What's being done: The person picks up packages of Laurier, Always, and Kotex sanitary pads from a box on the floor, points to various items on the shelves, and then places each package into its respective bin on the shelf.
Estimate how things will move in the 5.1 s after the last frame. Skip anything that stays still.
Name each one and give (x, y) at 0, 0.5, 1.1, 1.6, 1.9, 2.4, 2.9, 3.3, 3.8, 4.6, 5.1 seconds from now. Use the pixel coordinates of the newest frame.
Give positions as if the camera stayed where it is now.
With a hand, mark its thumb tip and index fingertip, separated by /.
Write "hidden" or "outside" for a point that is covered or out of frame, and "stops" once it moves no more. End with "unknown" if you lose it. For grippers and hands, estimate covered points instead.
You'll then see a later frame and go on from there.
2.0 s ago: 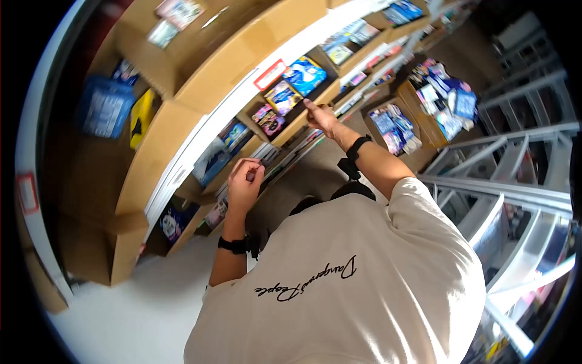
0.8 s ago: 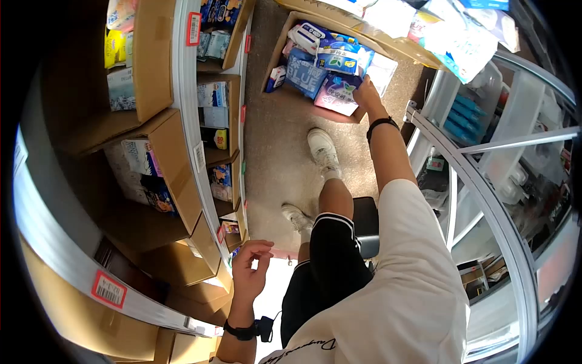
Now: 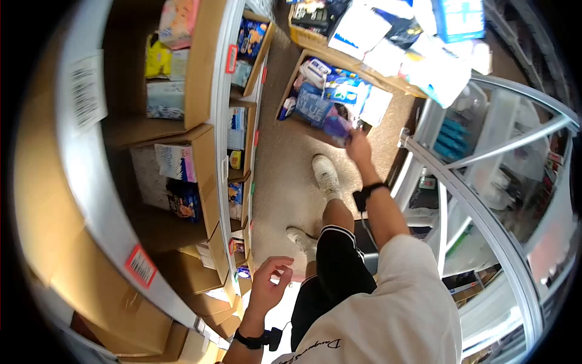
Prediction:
purple and pink Laurier pack: (337, 128) outside outside outside outside outside outside outside outside outside outside
left hand: (291, 269)/(290, 261) outside outside outside outside outside outside outside outside outside outside
right hand: (348, 137)/(349, 126) outside outside outside outside outside outside outside outside unknown

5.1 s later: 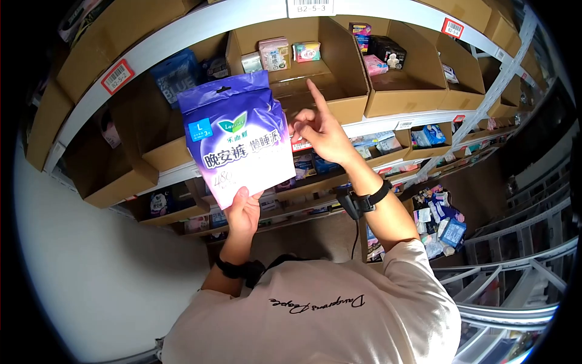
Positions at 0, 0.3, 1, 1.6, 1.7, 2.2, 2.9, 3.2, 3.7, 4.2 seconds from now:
purple and pink Laurier pack: (237, 139) (234, 127) (279, 120) (349, 109) (357, 108) (382, 110) (409, 113) (412, 129) (411, 147) (396, 151)
left hand: (241, 186)/(230, 163) (232, 170)/(225, 148) (275, 163)/(269, 141) (357, 149)/(343, 129) (366, 150)/(351, 129) unknown
right hand: (297, 124)/(311, 82) (284, 122)/(297, 79) (343, 115)/(355, 75) (410, 108)/(418, 76) (416, 110)/(424, 78) (446, 112)/(454, 86) (473, 131)/(484, 114) (465, 154)/(475, 141) (456, 168)/(464, 157) (446, 170)/(453, 157)

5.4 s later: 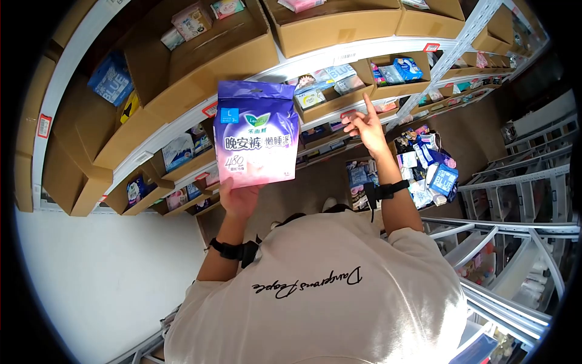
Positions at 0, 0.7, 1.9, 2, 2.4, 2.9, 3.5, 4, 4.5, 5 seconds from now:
purple and pink Laurier pack: (256, 134) (214, 161) (168, 197) (165, 200) (158, 210) (157, 209) (141, 230) (122, 244) (120, 255) (118, 265)
left hand: (226, 178)/(237, 148) (206, 209)/(193, 173) (166, 232)/(163, 209) (163, 235)/(160, 213) (159, 243)/(156, 222) (157, 241)/(155, 221) (148, 257)/(141, 243) (126, 265)/(122, 254) (124, 274)/(122, 265) (124, 282)/(120, 274)
right hand: (353, 117)/(365, 94) (306, 127)/(318, 100) (240, 162)/(246, 131) (235, 166)/(238, 134) (211, 178)/(212, 146) (200, 176)/(197, 147) (173, 201)/(164, 176) (138, 226)/(130, 205) (129, 215)/(124, 201) (137, 185)/(142, 179)

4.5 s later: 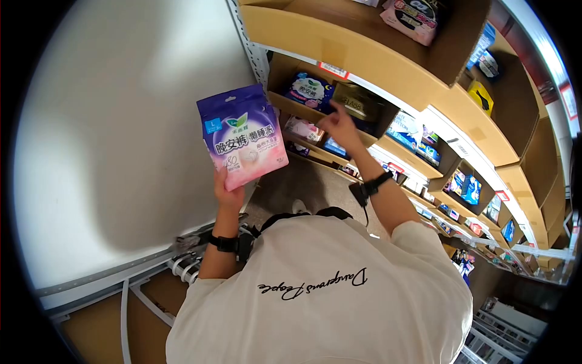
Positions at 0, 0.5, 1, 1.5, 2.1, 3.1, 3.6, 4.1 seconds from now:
purple and pink Laurier pack: (243, 136) (223, 144) (229, 136) (313, 119) (320, 125) (314, 128) (250, 126) (228, 134)
dark blue Laurier pack: (310, 91) (306, 88) (331, 106) (328, 204) (331, 205) (319, 199) (311, 172) (312, 88)
left hand: (221, 166)/(223, 149) (207, 177)/(206, 157) (218, 169)/(212, 145) (290, 151)/(284, 119) (296, 159)/(291, 123) (283, 160)/(279, 126) (240, 157)/(226, 129) (219, 165)/(207, 139)
right hand: (324, 119)/(330, 98) (312, 88)/(317, 90) (354, 117)/(352, 108) (366, 203)/(353, 185) (362, 158)/(371, 127) (343, 186)/(325, 172) (344, 159)/(343, 154) (325, 86)/(332, 87)

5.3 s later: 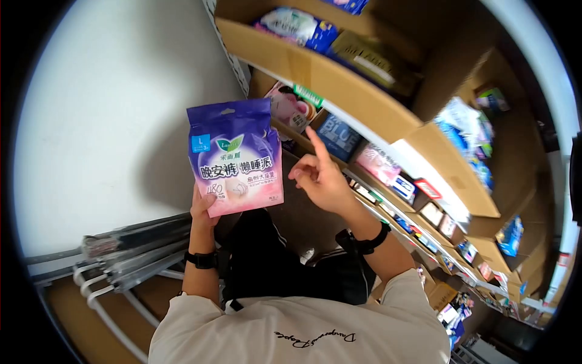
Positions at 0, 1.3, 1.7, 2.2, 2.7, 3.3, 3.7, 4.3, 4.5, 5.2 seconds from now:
purple and pink Laurier pack: (236, 158) (247, 189) (290, 211) (294, 227) (293, 219) (356, 240) (356, 248) (347, 245) (351, 255) (348, 258)
purple and pink Laurier pack: (377, 164) (377, 164) (377, 164) (378, 154) (400, 178) (349, 277) (337, 287) (337, 288) (341, 291) (330, 290)
left hand: (211, 194)/(211, 159) (221, 214)/(227, 188) (257, 231)/(266, 201) (258, 246)/(270, 220) (265, 241)/(272, 210) (335, 252)/(342, 225) (338, 260)/(344, 232) (331, 250)/(336, 232) (332, 262)/(338, 239) (333, 266)/(339, 245)
right hand: (298, 172)/(310, 128) (288, 204)/(300, 170) (324, 222)/(347, 195) (396, 165)/(410, 165) (414, 189)/(417, 192) (364, 287)/(364, 289) (355, 293)/(363, 295) (352, 288)/(354, 288) (360, 289)/(365, 289) (328, 293)/(337, 289)

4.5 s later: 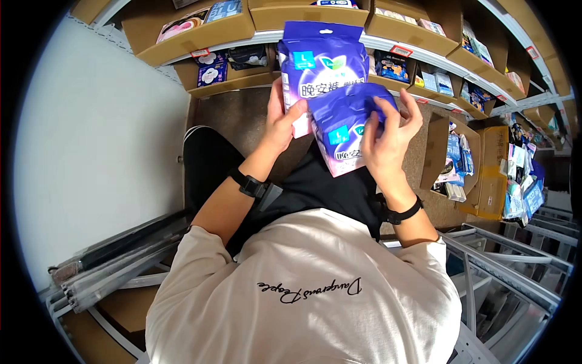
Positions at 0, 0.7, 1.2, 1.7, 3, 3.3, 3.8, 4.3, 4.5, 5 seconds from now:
purple and pink Laurier pack: (325, 77) (326, 85) (282, 72) (194, 65) (249, 69) (248, 68) (255, 61) (252, 52) (284, 31) (290, 36)
purple and pink Laurier pack: (350, 129) (331, 139) (329, 138) (316, 36) (356, 30) outside outside outside stops
open cardboard bin: (309, 11) (309, 11) (309, 11) outside (312, 14) (312, 14) (312, 14) (312, 14) (312, 14) (315, 18)
left hand: (303, 100)/(293, 74) (313, 108)/(300, 80) (267, 99)/(259, 75) (172, 99)/(181, 79) (228, 97)/(231, 75) (224, 94)/(232, 74) (230, 87)/(238, 71) (225, 77)/(236, 63) (229, 50)/(244, 41) (279, 75)/(245, 41)
right hand: (379, 113)/(379, 96) (336, 151)/(338, 127) (354, 155)/(355, 120) (326, 34)/(322, 7) (376, 25)/(388, 17) outside outside outside (304, 27)/outside (311, 29)/(305, 13)

